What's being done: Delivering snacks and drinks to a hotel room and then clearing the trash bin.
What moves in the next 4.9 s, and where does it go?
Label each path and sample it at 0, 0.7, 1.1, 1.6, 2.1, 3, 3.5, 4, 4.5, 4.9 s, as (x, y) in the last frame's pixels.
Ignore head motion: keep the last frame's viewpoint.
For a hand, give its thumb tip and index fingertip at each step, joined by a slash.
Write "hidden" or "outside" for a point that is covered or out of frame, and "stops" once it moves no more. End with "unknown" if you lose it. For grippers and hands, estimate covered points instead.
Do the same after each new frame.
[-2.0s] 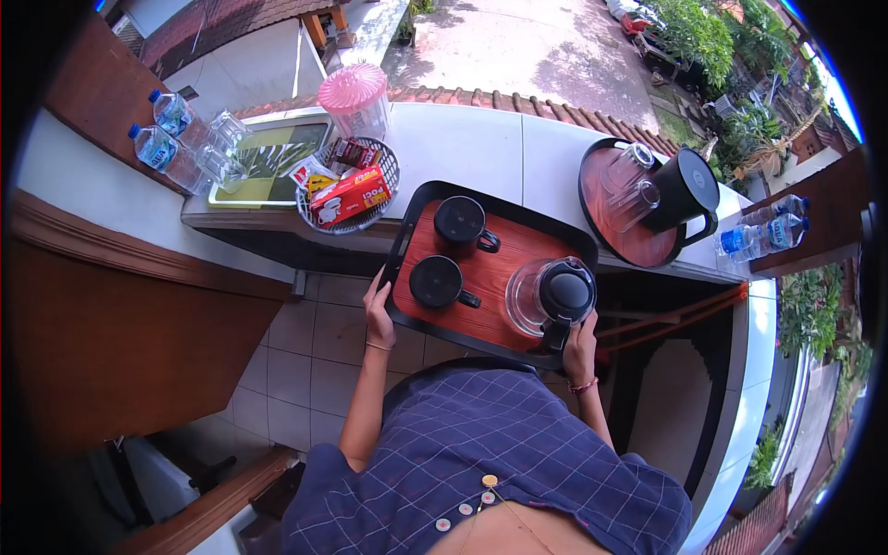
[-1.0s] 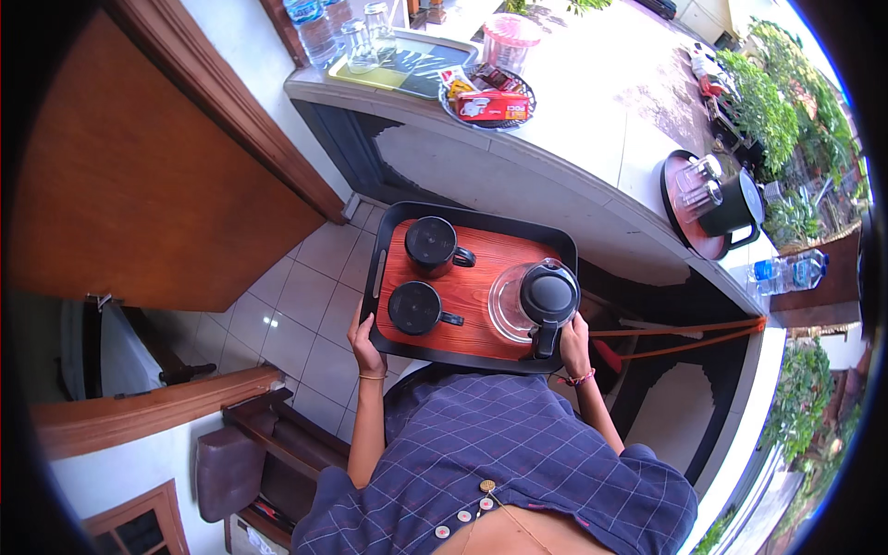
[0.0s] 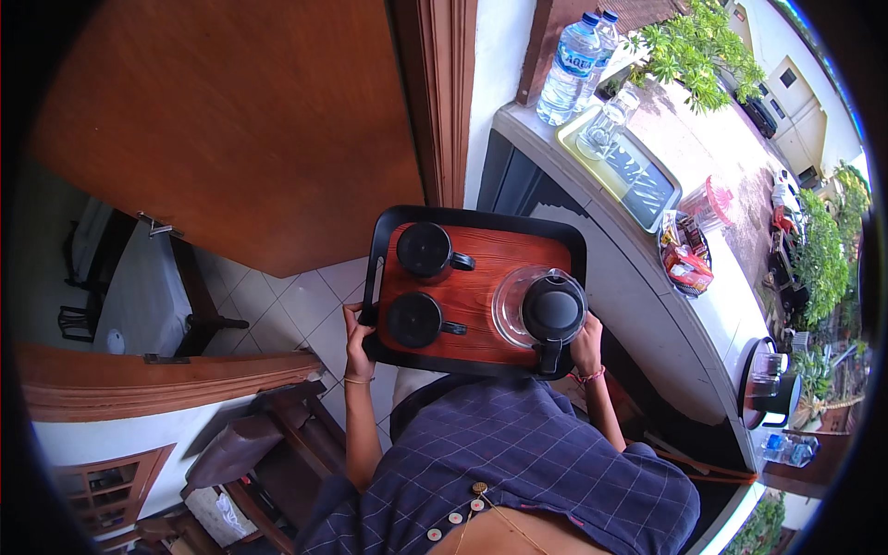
black tray with red wood surface: (476, 291) (301, 279) (261, 266) (226, 234) (213, 220) (202, 208) (173, 219) (136, 226) (129, 216) (129, 183)
black mug: (425, 251) (264, 246) (230, 241) (200, 220) (190, 207) (183, 195) (154, 213) (120, 228) (113, 220) (115, 186)
black mug: (415, 319) (256, 305) (228, 296) (199, 270) (186, 256) (176, 242) (149, 255) (119, 261) (113, 249) (112, 210)
glass teapot with black lid: (541, 308) (351, 288) (303, 262) (261, 225) (245, 209) (229, 197) (195, 208) (153, 207) (144, 194) (143, 164)
wooden door: (250, 132) (250, 132) (250, 132) (250, 132) (250, 132) (281, 81) (278, 78) (252, 60) (240, 70) (238, 77)
left hand: (369, 328)/(367, 306) (231, 284)/(238, 280) (195, 274)/(205, 282) (172, 254)/(181, 261) (161, 240)/(170, 246) (155, 227)/(165, 232) (133, 244)/(142, 249) (106, 259)/(112, 262) (102, 251)/(107, 253) (104, 213)/(109, 215)
right hand: (576, 311)/(569, 318) (401, 296)/(404, 304) (351, 267)/(357, 277) (299, 219)/(307, 229) (283, 205)/(289, 216) (259, 190)/(265, 197) (219, 199)/(223, 204) (175, 196)/(177, 199) (161, 182)/(164, 185) (157, 154)/(160, 157)

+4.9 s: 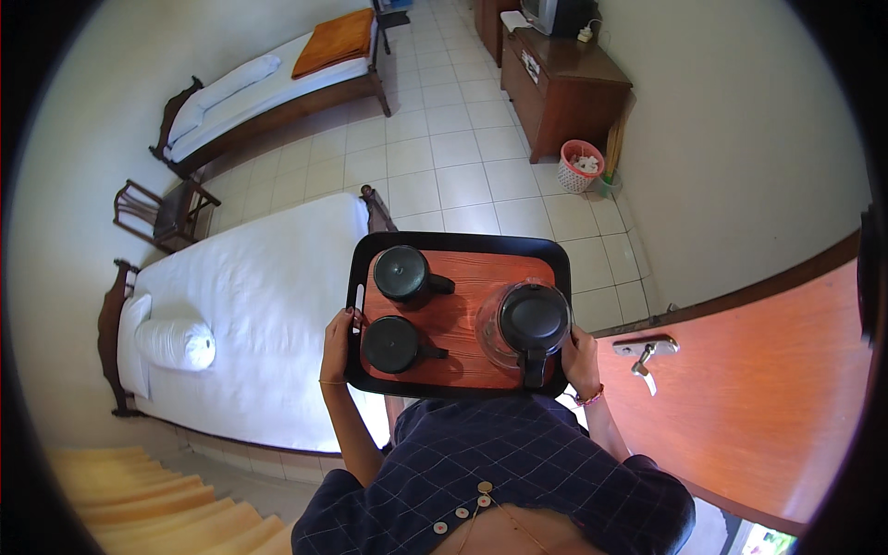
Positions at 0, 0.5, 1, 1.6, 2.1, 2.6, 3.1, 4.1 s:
black tray with red wood surface: (458, 315) (477, 190) (496, 98) (545, 58) (566, 43) (579, 47) (594, 65) (606, 74)
black mug: (402, 275) (442, 143) (481, 61) (537, 32) (562, 21) (580, 29) (592, 46) (606, 57)
black mug: (391, 344) (418, 190) (453, 82) (514, 41) (541, 25) (561, 29) (575, 47) (589, 57)
glass teapot with black lid: (526, 323) (531, 199) (535, 107) (573, 67) (585, 49) (592, 52) (604, 70) (616, 80)
wooden door: (742, 388) (649, 495) stops
left hand: (348, 309)/(361, 322) (388, 189)/(400, 193) (433, 87)/(442, 98) (501, 49)/(502, 56) (531, 35)/(529, 41) (554, 39)/(550, 45) (568, 55)/(565, 60) (583, 63)/(579, 67)
right hand: (567, 330)/(564, 336) (568, 244)/(567, 254) (566, 165)/(565, 171) (591, 115)/(590, 116) (599, 88)/(597, 92) (599, 87)/(598, 89) (611, 100)/(612, 103) (618, 109)/(618, 112)

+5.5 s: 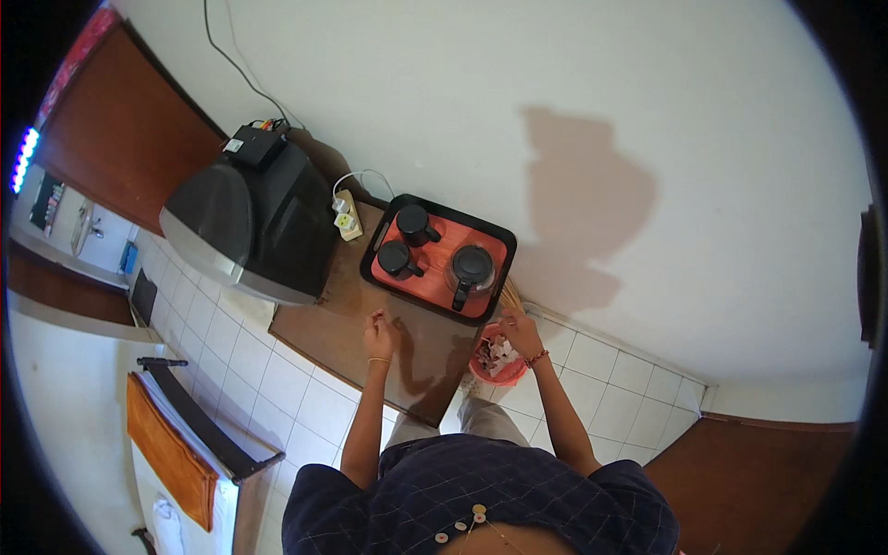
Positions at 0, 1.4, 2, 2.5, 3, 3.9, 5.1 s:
wooden door: (749, 486) (749, 486) (749, 486) (749, 486) (774, 507) (774, 490) (720, 455)
left hand: (378, 316)/(380, 310) (507, 512)/(513, 509) outside/(570, 553) (625, 540)/(629, 536) (650, 531)/(653, 528) outside outside/(690, 551)
right hand: (503, 320)/(505, 313) (561, 551)/(566, 541) outside outside outside/(669, 552) outside outside

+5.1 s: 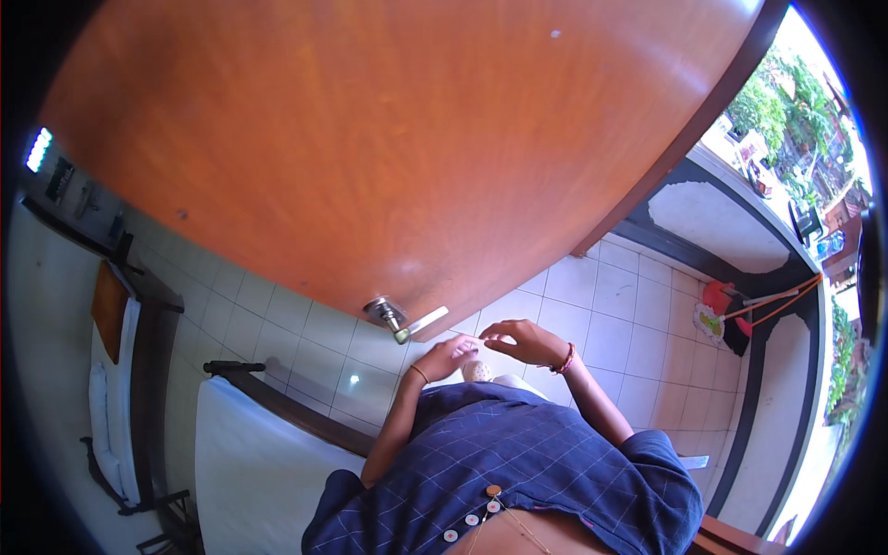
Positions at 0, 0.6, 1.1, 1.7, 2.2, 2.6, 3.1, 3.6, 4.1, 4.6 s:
left hand: (476, 352)/(476, 344) (521, 317)/(518, 310) (584, 260)/(583, 256) (624, 235)/(623, 232) (698, 257)/(698, 257) (721, 257)/(721, 258) (738, 214)/(737, 212) (739, 208)/(737, 203) (744, 191)/(739, 185) (742, 189)/(737, 185)
right hand: (489, 345)/(483, 341) (571, 310)/(565, 306) (641, 268)/(635, 263) (678, 273)/(669, 273) (735, 292)/(728, 291) (752, 284)/(745, 284) (768, 247)/(762, 254) (777, 210)/(772, 211) (761, 183)/(758, 181) (760, 193)/(758, 190)

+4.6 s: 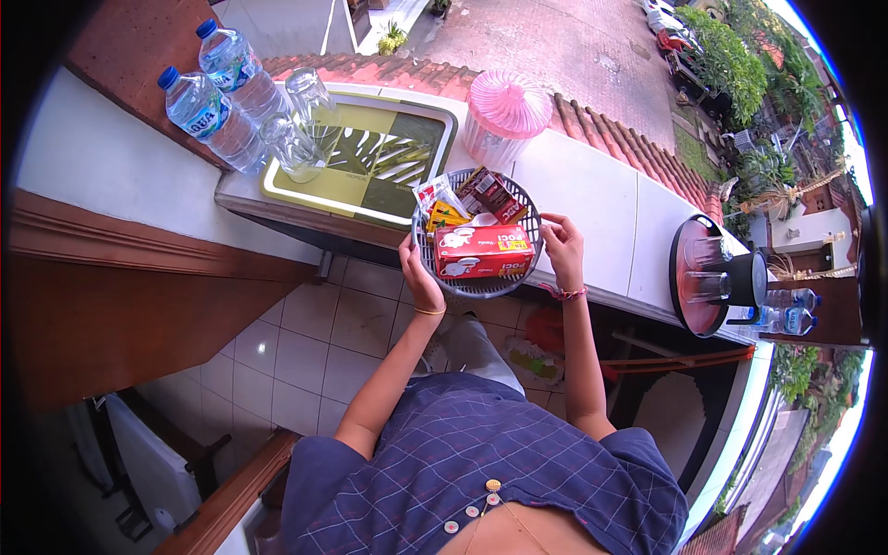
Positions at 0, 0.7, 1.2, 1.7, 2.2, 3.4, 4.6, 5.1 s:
gray basket of tea and coffee packets: (477, 233) (467, 271) (418, 319) (334, 361) (233, 352) (149, 359) (117, 420) (104, 444)
wooden door: (132, 326) (132, 326) (132, 326) (132, 326) (132, 326) (132, 326) (132, 326) (63, 323)
left hand: (410, 249)/(418, 232) (394, 271)/(408, 251) (339, 317)/(357, 293) (275, 360)/(287, 336) (207, 370)/(212, 350) (136, 369)/(138, 356) (122, 438)/(121, 429) (115, 467)/(113, 460)
right hand: (542, 228)/(542, 217) (534, 272)/(535, 251) (508, 292)/(497, 279) (409, 323)/(402, 300) (271, 306)/(272, 287) (167, 329)/(177, 323) (117, 388)/(122, 388) (98, 414)/(102, 414)

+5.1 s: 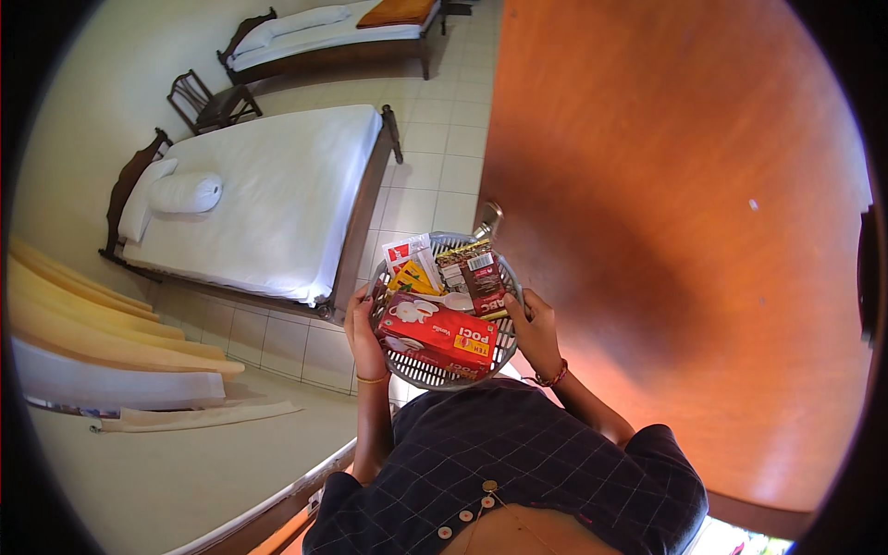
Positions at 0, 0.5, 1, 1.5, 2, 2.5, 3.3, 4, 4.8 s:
gray basket of tea and coffee packets: (444, 311) (398, 250) (394, 226) (383, 176) (378, 162) (391, 114) (437, 95) (497, 66) (535, 60)
wooden door: (673, 250) (694, 214) (675, 306) (652, 357) stops
left hand: (365, 299)/(375, 284) (324, 251)/(336, 240) (338, 212)/(351, 206) (343, 153)/(356, 153) (337, 150)/(348, 148) (354, 104)/(363, 103) (410, 80)/(417, 82) (477, 54)/(482, 55) (517, 47)/(521, 50)
right hand: (508, 297)/(503, 300) (459, 229)/(456, 238) (443, 225)/(455, 212) (424, 186)/(436, 180) (414, 162)/(424, 157) (422, 111)/(430, 111) (465, 99)/(473, 101) (520, 71)/(524, 74) (555, 67)/(556, 68)

